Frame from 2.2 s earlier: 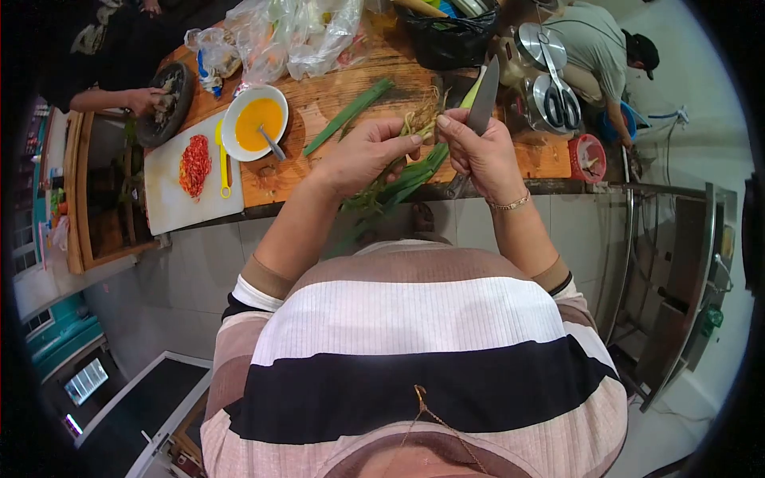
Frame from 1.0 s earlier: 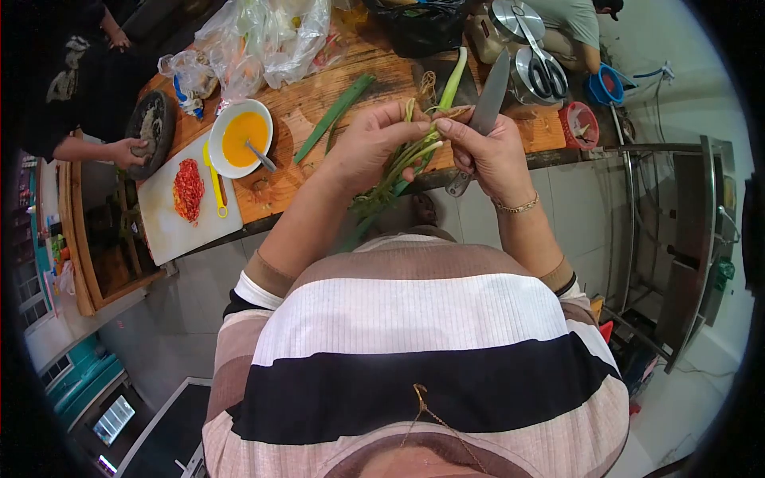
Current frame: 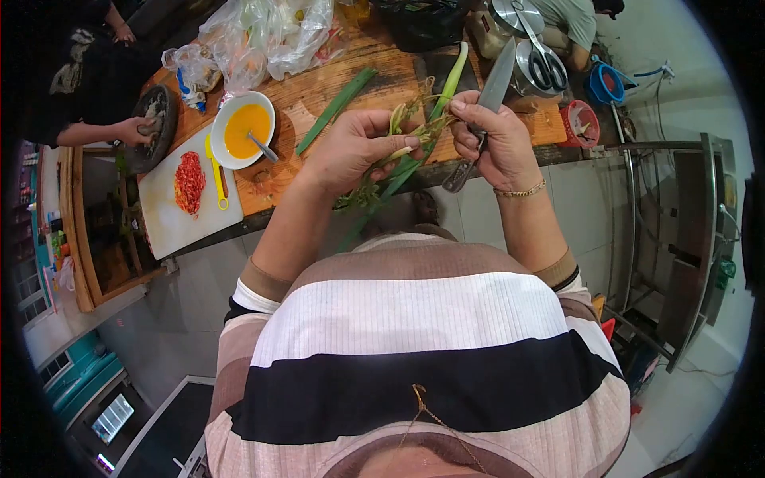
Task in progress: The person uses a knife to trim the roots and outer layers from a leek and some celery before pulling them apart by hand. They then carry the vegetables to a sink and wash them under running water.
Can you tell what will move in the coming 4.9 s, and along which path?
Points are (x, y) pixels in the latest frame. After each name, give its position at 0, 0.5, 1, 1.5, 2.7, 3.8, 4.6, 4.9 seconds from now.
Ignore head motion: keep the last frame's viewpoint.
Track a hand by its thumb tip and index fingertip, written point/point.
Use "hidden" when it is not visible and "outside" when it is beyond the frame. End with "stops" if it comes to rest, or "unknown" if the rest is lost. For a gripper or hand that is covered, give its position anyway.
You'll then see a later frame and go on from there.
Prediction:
steel kitchen knife: (483, 115) (544, 131) (635, 158) (666, 152) (593, 105) (649, 114) (614, 101) (614, 84)
bunch of leafy celery: (382, 160) (391, 167) (414, 128) (442, 107) (544, 118) (531, 111) (580, 131) (559, 116)
left hand: (413, 140)/(422, 131) (421, 149)/(422, 148) (425, 94)/(433, 96) (445, 68)/(446, 76) (566, 126)/(561, 124) (542, 111)/(536, 117) (586, 117)/(586, 131) (577, 107)/(573, 122)
right hand: (463, 103)/(457, 106) (532, 107)/(527, 109) (625, 155)/(617, 154) (656, 155)/(654, 153) (589, 129)/(581, 126) (641, 118)/(640, 119) (604, 113)/(596, 112) (621, 94)/(600, 83)

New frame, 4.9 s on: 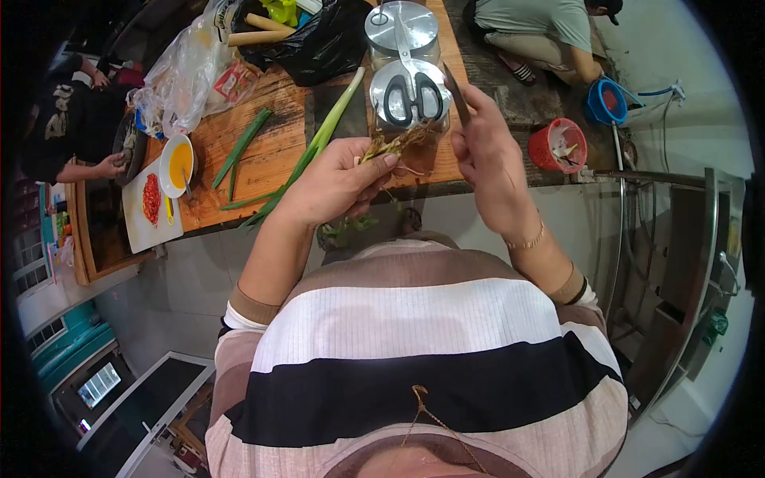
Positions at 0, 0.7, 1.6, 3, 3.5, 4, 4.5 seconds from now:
steel kitchen knife: (461, 110) (429, 126) (495, 141) (474, 140) (517, 148) (552, 175) (593, 186)
bunch of leafy celery: (362, 173) (400, 166) (423, 190) (439, 193) (462, 195) (476, 217) (489, 177)
left hand: (397, 156)/(397, 175) (436, 160)/(431, 184) (453, 189)/(440, 213) (462, 188)/(438, 200) (501, 203)/(477, 202) (513, 242)/(496, 235) (515, 187)/(492, 192)
right hand: (462, 126)/(442, 112) (443, 138)/(438, 148) (467, 146)/(463, 154) (489, 144)/(466, 166) (536, 148)/(503, 165) (572, 142)/(544, 161) (605, 161)/(585, 181)

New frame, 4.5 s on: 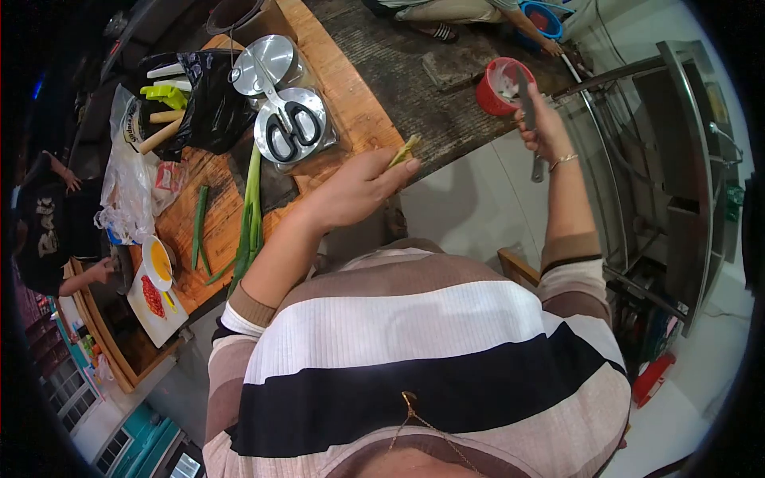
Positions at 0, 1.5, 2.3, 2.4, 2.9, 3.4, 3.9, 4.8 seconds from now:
steel kitchen knife: (531, 117) (484, 160) (230, 209) (232, 202) (278, 204) (287, 216) (282, 222) (243, 263)
bunch of leafy celery: (385, 170) (164, 354) (147, 343) (148, 344) (129, 343) (160, 271) (228, 216) (203, 254)
leek stalk: (251, 215) (251, 215) (251, 215) (258, 225) (280, 215) (280, 213) (273, 212) (235, 237)
left hand: (415, 168)/(399, 182) (154, 354)/(160, 353) (141, 337)/(146, 339) (143, 340)/(147, 341) (128, 337)/(135, 339) (163, 228)/(169, 228) (229, 171)/(228, 172) (219, 227)/(222, 206)
right hand: (532, 85)/(520, 115) (467, 143)/(475, 152) (231, 221)/(249, 205) (236, 218)/(251, 202) (266, 213)/(274, 200) (271, 221)/(274, 212) (267, 232)/(268, 221) (232, 274)/(231, 255)

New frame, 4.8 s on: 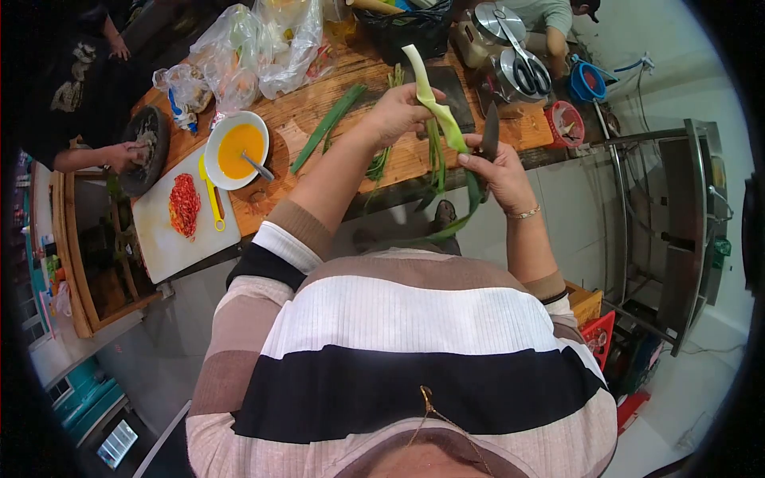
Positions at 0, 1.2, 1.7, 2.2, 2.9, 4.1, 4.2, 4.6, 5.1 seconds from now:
steel kitchen knife: (489, 148) (612, 156) (566, 119) (488, 83) (454, 101) (588, 54) (574, 48) (441, 74) (417, 86)
leek stalk: (434, 134) (439, 136) (458, 103) (337, 194) (412, 177) (519, 149) (477, 128) (360, 139) (345, 116)
broad outer leek leaf: (459, 143) (580, 140) (538, 108) (463, 86) (429, 115) (420, 152) stops
narrow leek leaf: hidden hidden hidden hidden hidden (356, 267) (359, 267) (286, 283) (290, 225)
left hand: (436, 113)/(441, 98) (452, 94)/(445, 93) (448, 48)/(441, 41) (245, 152)/(249, 113) (402, 138)/(392, 134) (404, 239)/(373, 204) (408, 252)/(383, 202) (320, 269)/(315, 253) (305, 214)/(291, 199)
right hand: (463, 156)/(458, 141) (592, 162)/(588, 144) (550, 124)/(547, 110) (472, 83)/(473, 87) (440, 93)/(440, 104) (611, 14)/(588, 8) outside (427, 47)/(426, 53) (413, 68)/(413, 70)

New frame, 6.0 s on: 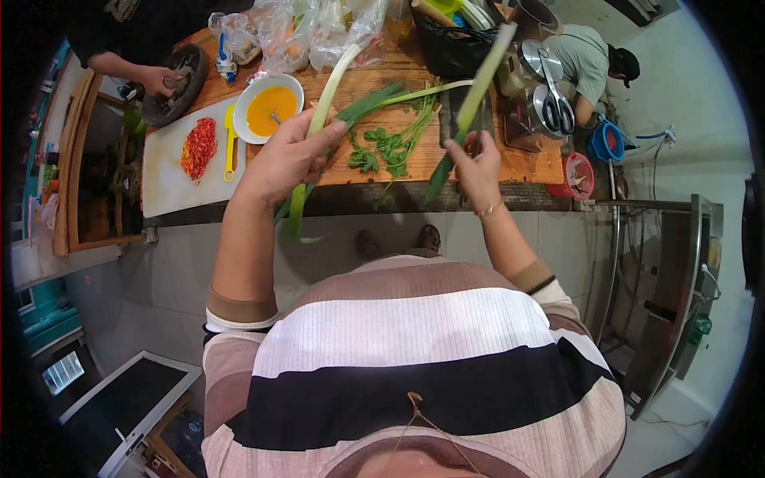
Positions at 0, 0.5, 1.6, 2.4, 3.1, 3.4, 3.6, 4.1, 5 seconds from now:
steel kitchen knife: (461, 155) hidden (424, 134) (449, 117) stops
broad outer leek leaf: (460, 134) (313, 145) (256, 163) (316, 117) (278, 117) (307, 115) (314, 114) (288, 85) (323, 54)
narrow leek leaf: (308, 143) (304, 142) (250, 164) (312, 137) (270, 138) (267, 128) (275, 136) (259, 108) (380, 100)
left hand: (340, 125)/(342, 131) (306, 91)/(321, 110) (237, 119)/(266, 125) (256, 64)/(271, 76) (172, 82)/(183, 90) (187, 68)/(199, 74) (188, 64)/(194, 75) (180, 48)/(182, 59) (202, 32)/(211, 41)
right hand: (447, 146)/(461, 146) (379, 180)/(385, 174) (399, 98)/(403, 100) (330, 176)/(320, 167) (474, 205)/(476, 223) (498, 208)/(497, 226) (509, 203)/(512, 222) (490, 194)/(478, 195) (519, 203)/(519, 221)

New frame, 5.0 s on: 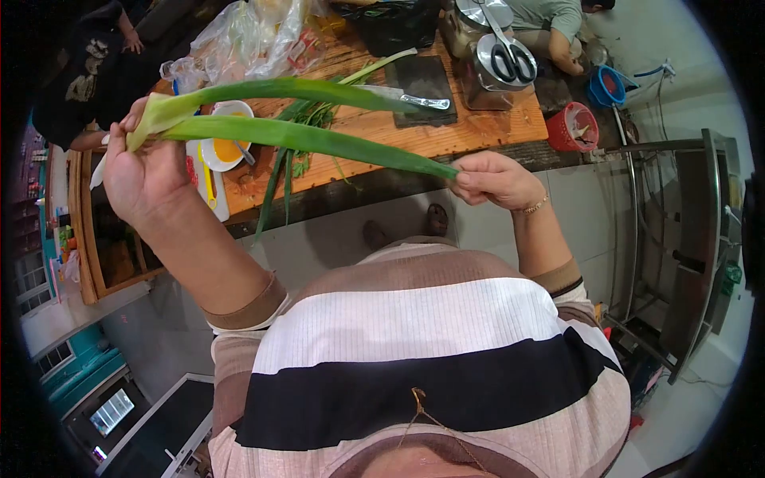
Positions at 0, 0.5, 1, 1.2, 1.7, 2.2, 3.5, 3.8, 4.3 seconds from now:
broad outer leek leaf: (221, 92) (296, 91) (395, 101) (470, 80) (648, 114) (706, 166) (727, 220) (724, 217) (724, 223)
narrow leek leaf: (245, 129) (306, 138) (383, 62) (470, 62) (648, 108) (707, 161) (728, 215) (727, 209) (722, 212)
left hand: (118, 125)/(122, 133) (149, 106)/(142, 99) outside/(375, 20) (478, 19)/(473, 48) (652, 82)/(651, 107) (717, 143)/(712, 153) (744, 214)/(741, 216) (742, 209)/(740, 212) (733, 188)/(730, 188)
right hand: (460, 176)/(468, 196) (537, 145)/(540, 162) (531, 205)/(526, 205) (548, 209)/(545, 208) (648, 133)/(649, 130) (653, 220)/(648, 221) (690, 318)/(685, 317) (720, 296)/(716, 294) (745, 255)/(742, 257)

